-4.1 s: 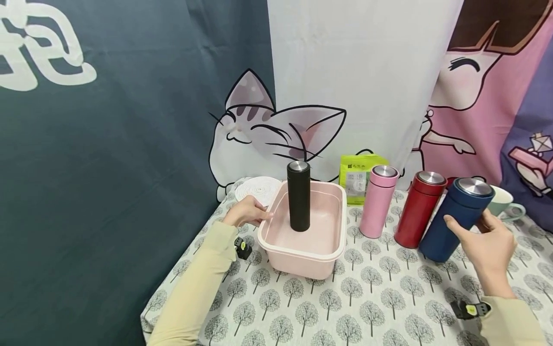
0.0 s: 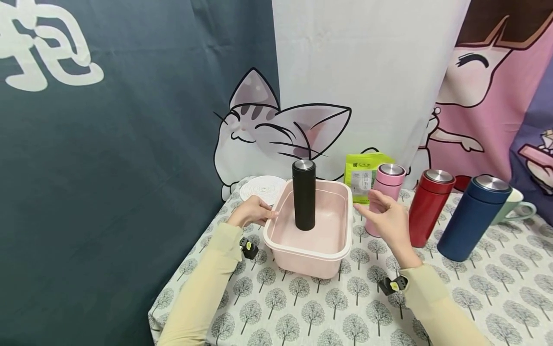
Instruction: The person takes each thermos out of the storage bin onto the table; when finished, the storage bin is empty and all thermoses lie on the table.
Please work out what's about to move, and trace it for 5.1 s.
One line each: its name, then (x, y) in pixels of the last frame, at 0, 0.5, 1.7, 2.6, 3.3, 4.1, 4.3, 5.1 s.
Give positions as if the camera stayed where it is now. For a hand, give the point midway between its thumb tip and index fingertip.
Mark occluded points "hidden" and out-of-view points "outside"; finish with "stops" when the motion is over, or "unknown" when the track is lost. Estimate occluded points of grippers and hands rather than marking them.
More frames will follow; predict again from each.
black thermos: (304, 195) (304, 195) (304, 195) (304, 195) (306, 195) (312, 191) (315, 188) (332, 180)
right hand: (363, 198) (346, 194) (324, 187) (308, 187) (306, 190) (313, 187) (316, 184) (333, 178)

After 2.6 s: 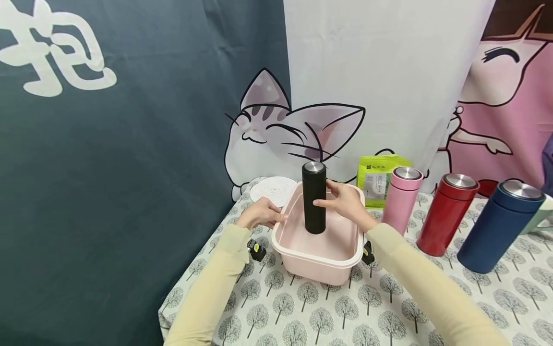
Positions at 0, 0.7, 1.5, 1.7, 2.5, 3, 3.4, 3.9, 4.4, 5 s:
black thermos: (314, 198) (316, 197) (322, 194) (325, 191) (343, 184) (360, 181) (380, 183) (404, 189) (420, 201) (439, 214)
right hand: (318, 190) (316, 192) (323, 190) (326, 187) (344, 182) (360, 183) (381, 187) (405, 192) (422, 205) (442, 215)

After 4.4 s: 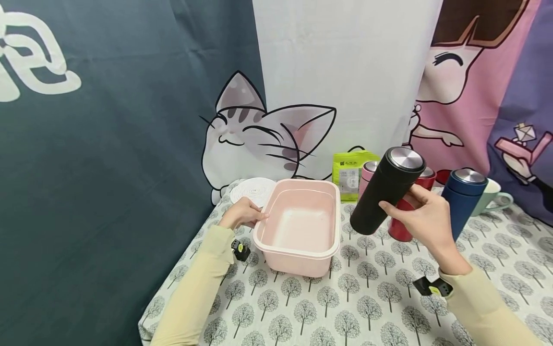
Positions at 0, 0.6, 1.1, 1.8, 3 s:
black thermos: (386, 191) (403, 202) (426, 214) (456, 226) (504, 222)
right hand: (388, 195) (405, 203) (430, 214) (463, 223) (509, 216)

